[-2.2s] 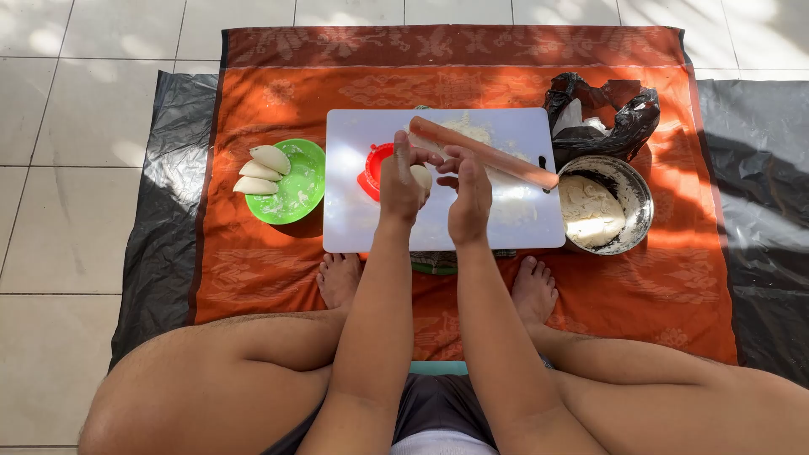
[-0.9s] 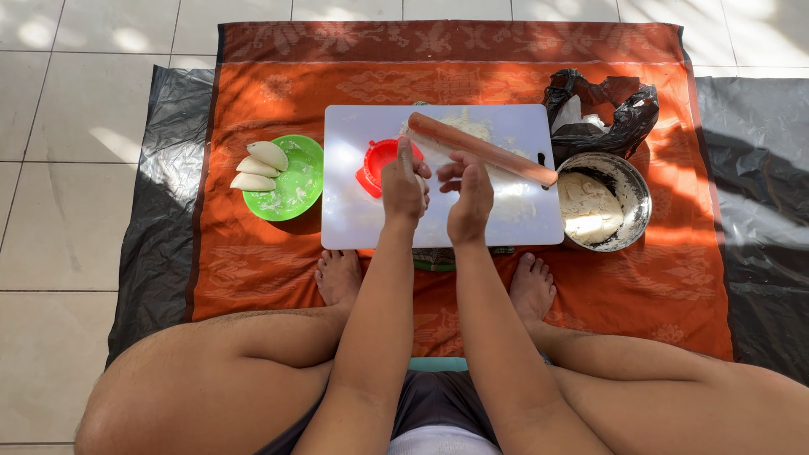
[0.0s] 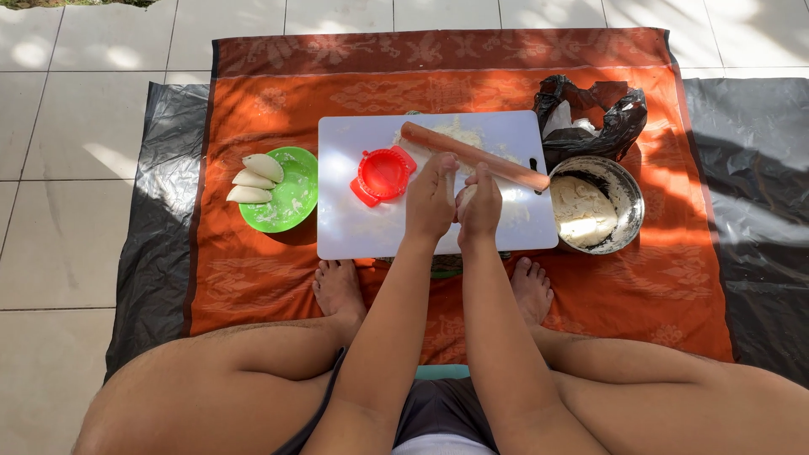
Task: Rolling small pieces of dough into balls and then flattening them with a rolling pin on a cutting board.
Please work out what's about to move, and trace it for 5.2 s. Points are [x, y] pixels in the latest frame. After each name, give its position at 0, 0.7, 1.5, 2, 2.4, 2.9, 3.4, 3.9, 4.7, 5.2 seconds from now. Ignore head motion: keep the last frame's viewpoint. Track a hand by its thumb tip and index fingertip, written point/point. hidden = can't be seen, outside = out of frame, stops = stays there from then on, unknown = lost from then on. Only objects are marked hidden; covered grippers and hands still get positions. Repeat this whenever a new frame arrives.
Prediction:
small dough ball: [465, 197] [442, 189] [456, 185] [433, 187] [462, 194] [454, 176] [422, 177] [470, 189] [401, 179] [483, 188]
left hand: [448, 155]/[460, 160] [434, 152]/[431, 161] [453, 163]/[459, 160] [416, 152]/[435, 166] [428, 139]/[445, 162] [442, 156]/[451, 152] [415, 146]/[416, 168] [443, 137]/[461, 167] [431, 157]/[397, 152] [465, 163]/[466, 150]
right hand: [482, 166]/[467, 183] [462, 187]/[440, 162] [484, 163]/[471, 160] [487, 183]/[463, 152] [437, 184]/[453, 184] [490, 155]/[446, 183] [484, 174]/[456, 151] [449, 173]/[453, 183] [493, 170]/[458, 153] [509, 173]/[478, 176]

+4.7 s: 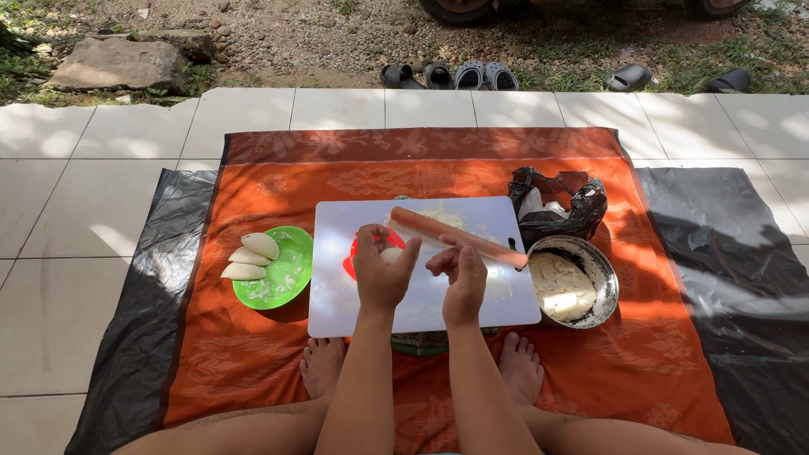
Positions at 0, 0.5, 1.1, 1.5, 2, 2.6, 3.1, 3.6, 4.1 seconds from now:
small dough ball: [391, 257] [467, 265] [474, 274] [470, 274] [466, 273] [466, 271] [467, 271] [454, 261] [384, 246]
left hand: [418, 237]/[388, 232] [448, 246]/[449, 233] [448, 251]/[449, 245] [460, 268]/[460, 262] [455, 268]/[458, 264] [453, 261]/[455, 259] [433, 254]/[440, 257] [406, 244]/[408, 242] [372, 235]/[388, 229]
right hand: [474, 249]/[443, 234] [489, 251]/[462, 254] [506, 251]/[465, 265] [498, 246]/[471, 276] [495, 248]/[473, 283] [491, 246]/[462, 278] [497, 247]/[463, 276] [488, 246]/[452, 244] [492, 235]/[453, 238]

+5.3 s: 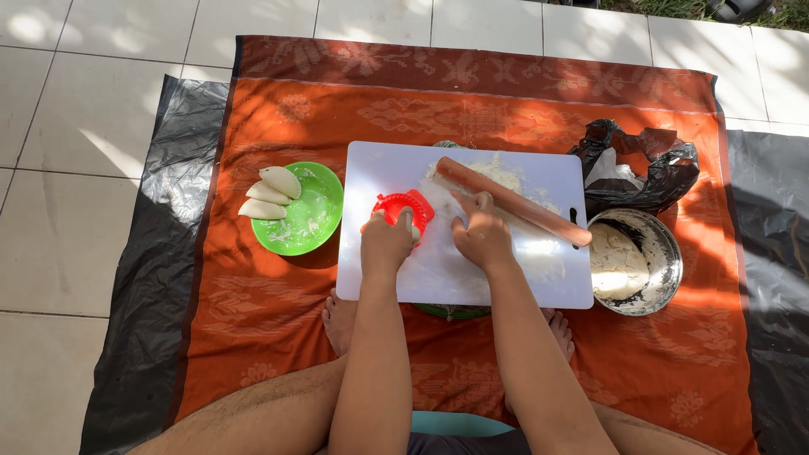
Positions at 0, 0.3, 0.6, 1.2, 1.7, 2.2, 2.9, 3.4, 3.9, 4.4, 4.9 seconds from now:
small dough ball: [411, 234] [406, 233] [405, 225] [482, 221] [506, 230] [392, 218] [492, 238] [414, 219] [460, 241] [511, 230] [441, 228]
left hand: [406, 216]/[385, 216] [399, 216]/[384, 220] [404, 206]/[405, 214] [485, 197]/[461, 194] [461, 204]/[473, 200] [393, 193]/[400, 203] [453, 205]/[440, 211] [423, 200]/[427, 202] [457, 205]/[446, 205] [483, 216]/[482, 203] [433, 192]/[446, 219]
right hand: [457, 222]/[453, 200] [444, 226]/[444, 198] [442, 224]/[457, 185] [502, 212]/[470, 205] [486, 205]/[488, 220] [485, 208]/[459, 189] [467, 213]/[472, 239] [497, 216]/[453, 192] [474, 231]/[441, 220] [492, 206]/[489, 221] [529, 204]/[496, 191]

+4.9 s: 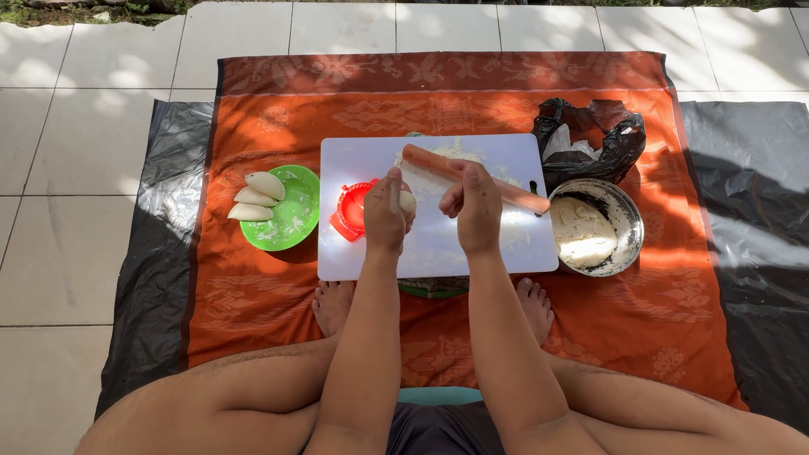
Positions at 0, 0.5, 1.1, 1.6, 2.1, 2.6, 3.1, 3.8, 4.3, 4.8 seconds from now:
small dough ball: [404, 202] [465, 206] [397, 190] [459, 212] [453, 211] [394, 198] [459, 211] [388, 201] [462, 206] [374, 197]
left hand: [393, 170]/[408, 194] [438, 176]/[437, 181] [394, 175]/[407, 184] [472, 209]/[452, 211] [448, 192]/[448, 186] [413, 172]/[397, 182] [414, 172]/[414, 177] [404, 177]/[407, 194] [421, 178]/[417, 185] [367, 175]/[383, 179]
right hand: [475, 168]/[449, 162] [449, 189]/[448, 204] [471, 168]/[440, 179] [491, 188]/[449, 196] [482, 181]/[457, 190] [457, 200]/[429, 174] [460, 185]/[445, 213] [448, 189]/[425, 174] [433, 190]/[453, 206] [456, 178]/[414, 162]

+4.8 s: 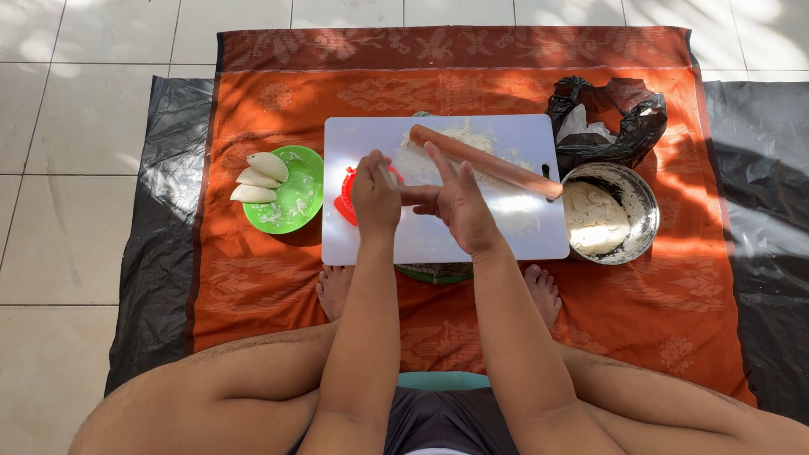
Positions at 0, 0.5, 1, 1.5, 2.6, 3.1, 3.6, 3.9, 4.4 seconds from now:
small dough ball: [383, 181] [427, 194] [471, 193] [378, 176] [431, 187] [407, 197] [471, 207] [451, 203] [399, 189]
left hand: [376, 158]/[393, 162] [417, 153]/[410, 163] [417, 159]/[428, 163] [368, 153]/[381, 158] [429, 166]/[428, 166] [391, 159]/[411, 178] [449, 167]/[437, 174] [445, 172]/[432, 167] [419, 162]/[405, 178]
right hand: [470, 162]/[425, 145] [440, 186]/[419, 183] [443, 175]/[452, 198] [452, 172]/[411, 158] [448, 168]/[431, 168] [462, 181]/[434, 164] [472, 176]/[459, 202] [479, 169]/[451, 183] [461, 181]/[436, 159]

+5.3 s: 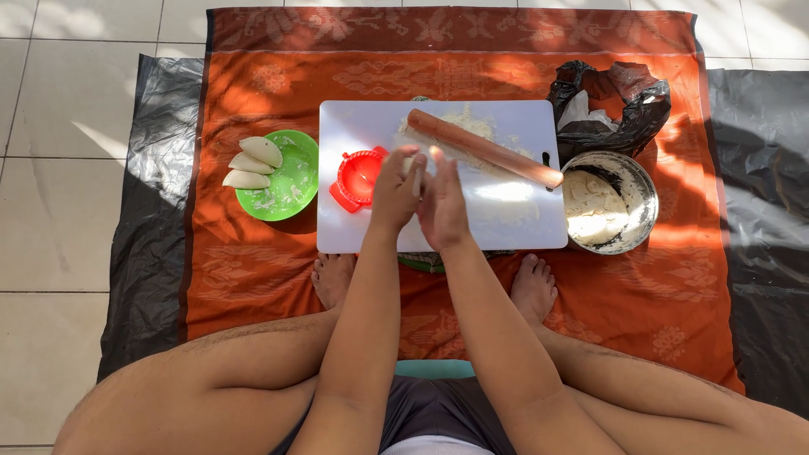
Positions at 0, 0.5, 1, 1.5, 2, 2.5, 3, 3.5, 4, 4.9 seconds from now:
small dough ball: [415, 172] [419, 187] [464, 184] [448, 187] [430, 190] [457, 186] [370, 168] [454, 193] [417, 178] [478, 184]
left hand: [423, 158]/[418, 151] [396, 147]/[422, 169] [418, 148]/[418, 157] [364, 143]/[374, 154] [425, 156]/[407, 163] [436, 152]/[418, 132] [371, 145]/[383, 156] [443, 151]/[415, 153] [419, 149]/[410, 145] [403, 135]/[417, 151]
right hand: [457, 159]/[435, 146] [450, 180]/[428, 152] [438, 165]/[447, 184] [431, 163]/[403, 146] [446, 192]/[430, 173] [452, 160]/[452, 179] [449, 163]/[422, 148] [437, 180]/[447, 186] [438, 159]/[432, 145] [469, 157]/[456, 186]

